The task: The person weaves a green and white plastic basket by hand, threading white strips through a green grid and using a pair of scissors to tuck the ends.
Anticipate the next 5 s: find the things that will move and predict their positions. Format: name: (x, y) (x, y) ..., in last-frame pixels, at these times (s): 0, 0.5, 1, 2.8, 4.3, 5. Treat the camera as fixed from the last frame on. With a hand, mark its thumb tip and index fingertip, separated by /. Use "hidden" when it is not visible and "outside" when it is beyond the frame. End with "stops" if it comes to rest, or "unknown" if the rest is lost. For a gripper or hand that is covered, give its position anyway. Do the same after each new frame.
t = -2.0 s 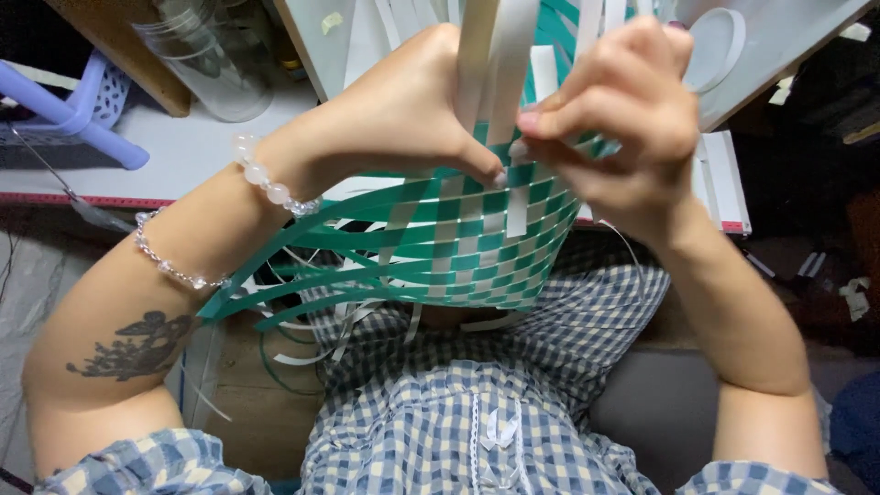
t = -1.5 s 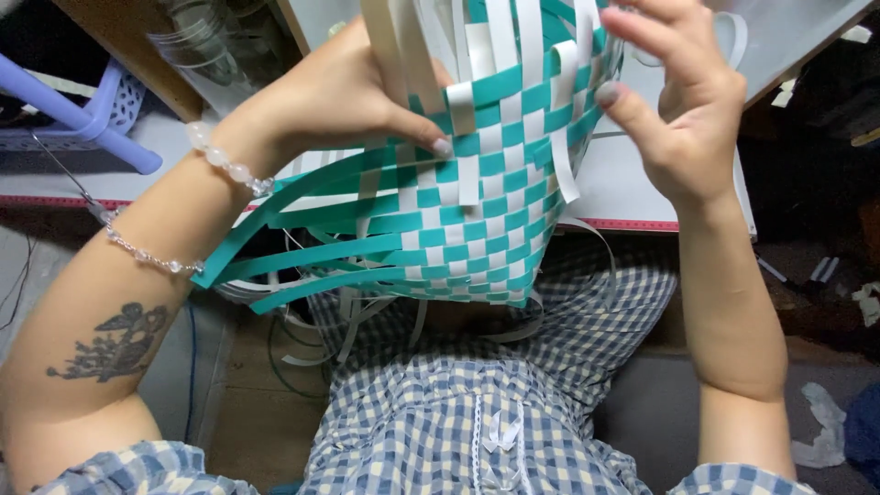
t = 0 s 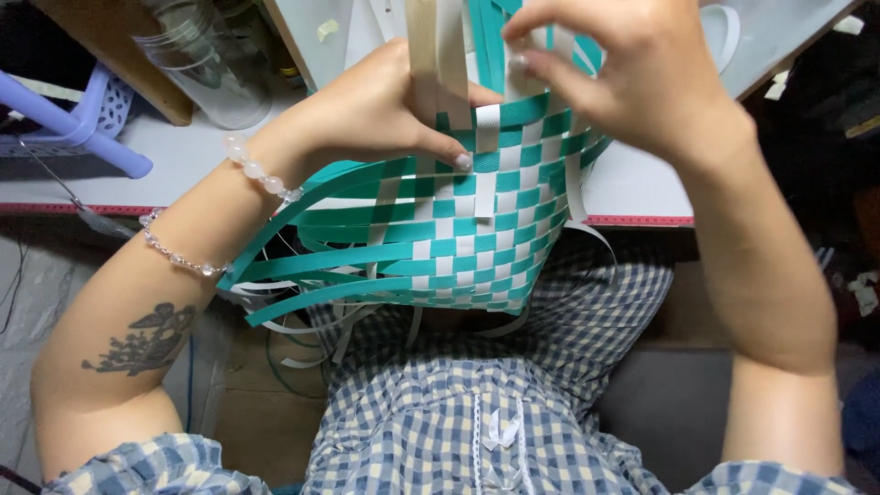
green and white woven plastic basket: (474, 193) (475, 196) (479, 178) (507, 135) (528, 139) (533, 134)
left hand: (467, 163)/(496, 99) (480, 178)/(494, 121) (496, 154)/(421, 102) (520, 222)/(442, 189) (487, 203)/(498, 168) (482, 202)/(490, 165)
right hand: (515, 48)/(522, 33) (514, 83)/(534, 67) (555, 10)/(573, 27) unknown

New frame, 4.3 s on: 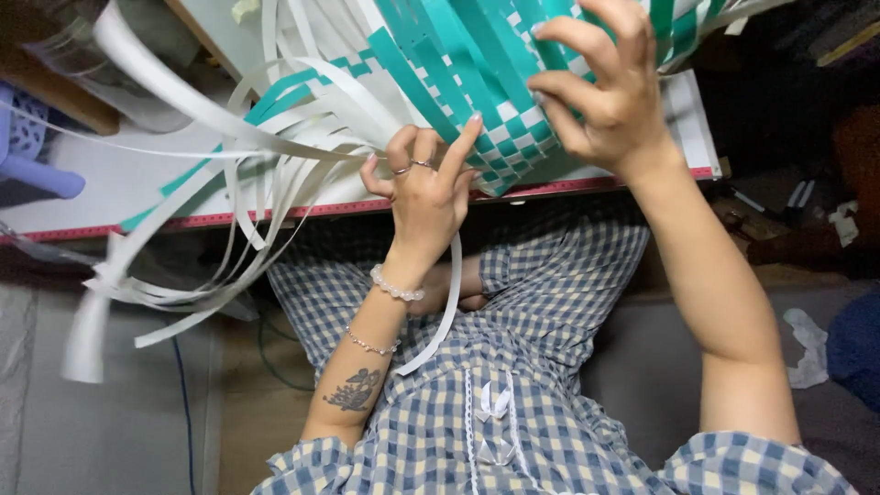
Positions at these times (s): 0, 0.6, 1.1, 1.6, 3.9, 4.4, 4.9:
green and white woven plastic basket: (502, 83) (506, 76) (504, 73) (483, 78) (486, 92) (513, 89) (514, 88)
left hand: (466, 160)/(473, 119) (461, 160)/(464, 117) (487, 169)/(400, 101) (456, 161)/(405, 151) (471, 127)/(415, 149) (473, 134)/(406, 163) (472, 131)/(419, 148)
right hand: (537, 79)/(536, 78) (564, 66)/(573, 52) (624, 51)/(609, 40) (628, 27)/(688, 5) unknown

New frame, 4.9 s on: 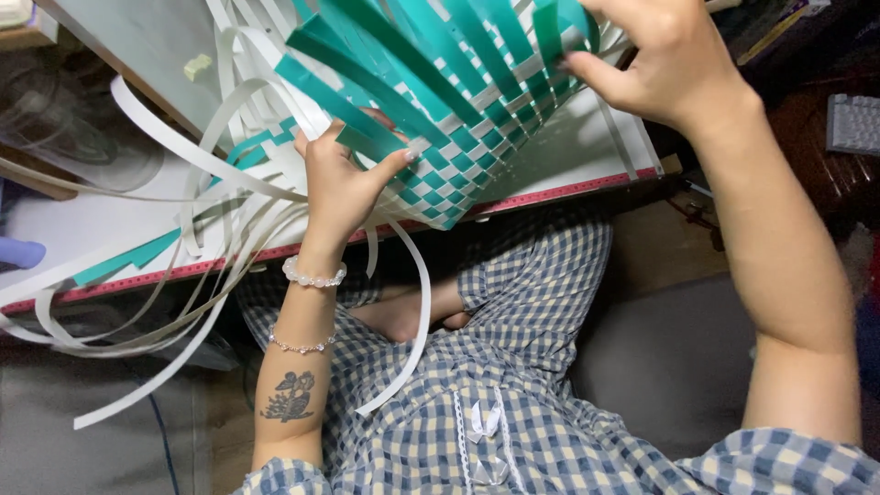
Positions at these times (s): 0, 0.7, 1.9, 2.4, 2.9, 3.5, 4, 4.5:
green and white woven plastic basket: (447, 110) (443, 109) (486, 102) (494, 102) stops
left hand: (415, 152)/(367, 173) (473, 161)/(436, 126) (474, 151)/(470, 136) (477, 150)/(478, 137) (474, 158)/(480, 135) (475, 148)/(473, 126) stops

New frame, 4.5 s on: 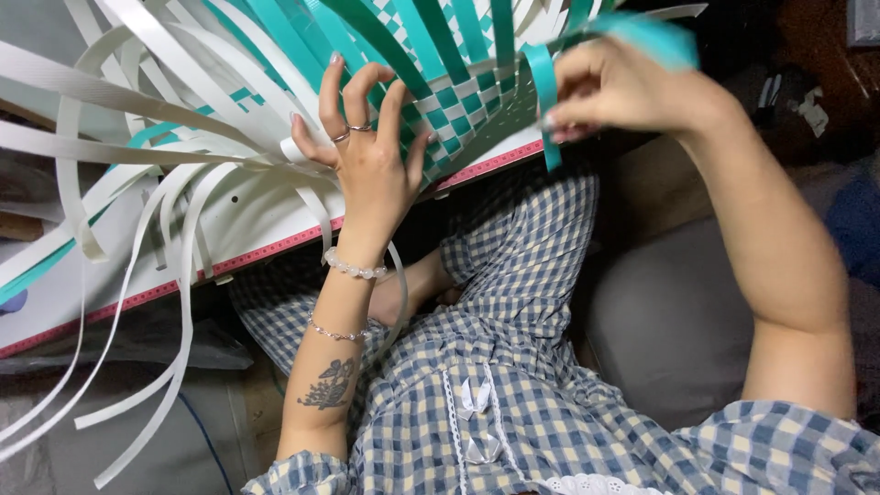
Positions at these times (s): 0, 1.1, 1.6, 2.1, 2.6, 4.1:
green and white woven plastic basket: (426, 76) (423, 82) (429, 82) (427, 83) (410, 83) (253, 195)
left hand: (416, 121)/(407, 100) (406, 130)/(403, 100) (408, 128)/(404, 99) (409, 128)/(402, 101) (416, 146)/(385, 133) (185, 242)/(175, 241)
right hand: (545, 122)/(547, 113) (550, 26)/(556, 23) (521, 65)/(536, 58) (517, 53)/(535, 60) (515, 96)/(522, 84) (296, 162)/(316, 160)

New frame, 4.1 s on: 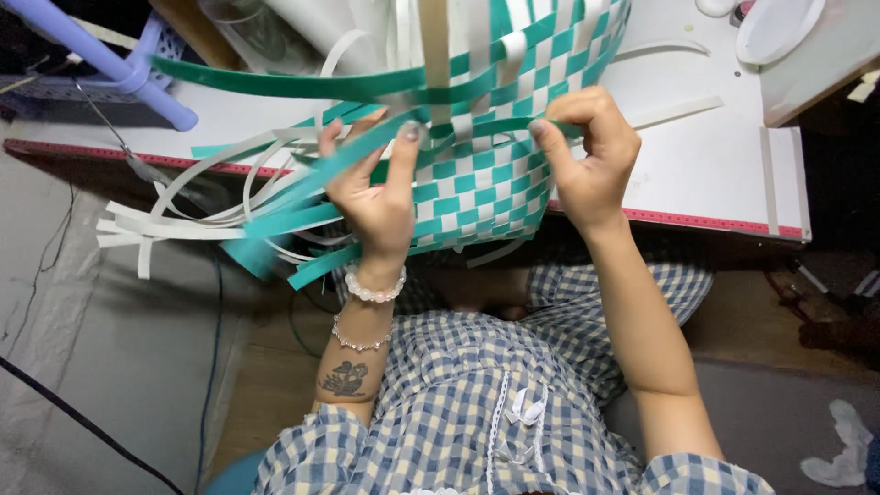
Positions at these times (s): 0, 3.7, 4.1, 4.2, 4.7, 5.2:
green and white woven plastic basket: (488, 124) hidden (586, 132) (594, 133) (604, 126) (594, 121)
left hand: (413, 131)/(408, 126) (488, 244)/(457, 209) (535, 174)/(473, 130) (547, 162)/(488, 130) (567, 156)/(528, 117) (489, 124)/(496, 119)

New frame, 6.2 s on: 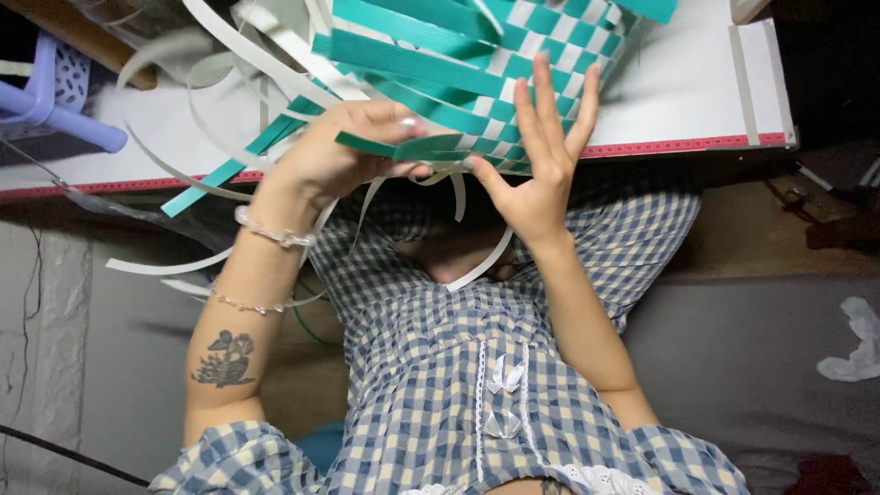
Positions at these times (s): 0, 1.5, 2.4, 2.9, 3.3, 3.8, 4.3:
left hand: (412, 132)/(424, 138) (481, 145)/(431, 166) (479, 138)/(427, 150) (476, 128)/(436, 157) (473, 140)/(433, 144) (472, 151)/(405, 138) (479, 132)/(429, 154)
right hand: (464, 147)/(520, 84) (480, 134)/(498, 98) (506, 144)/(594, 85) (504, 137)/(586, 80) (498, 138)/(579, 82) stops

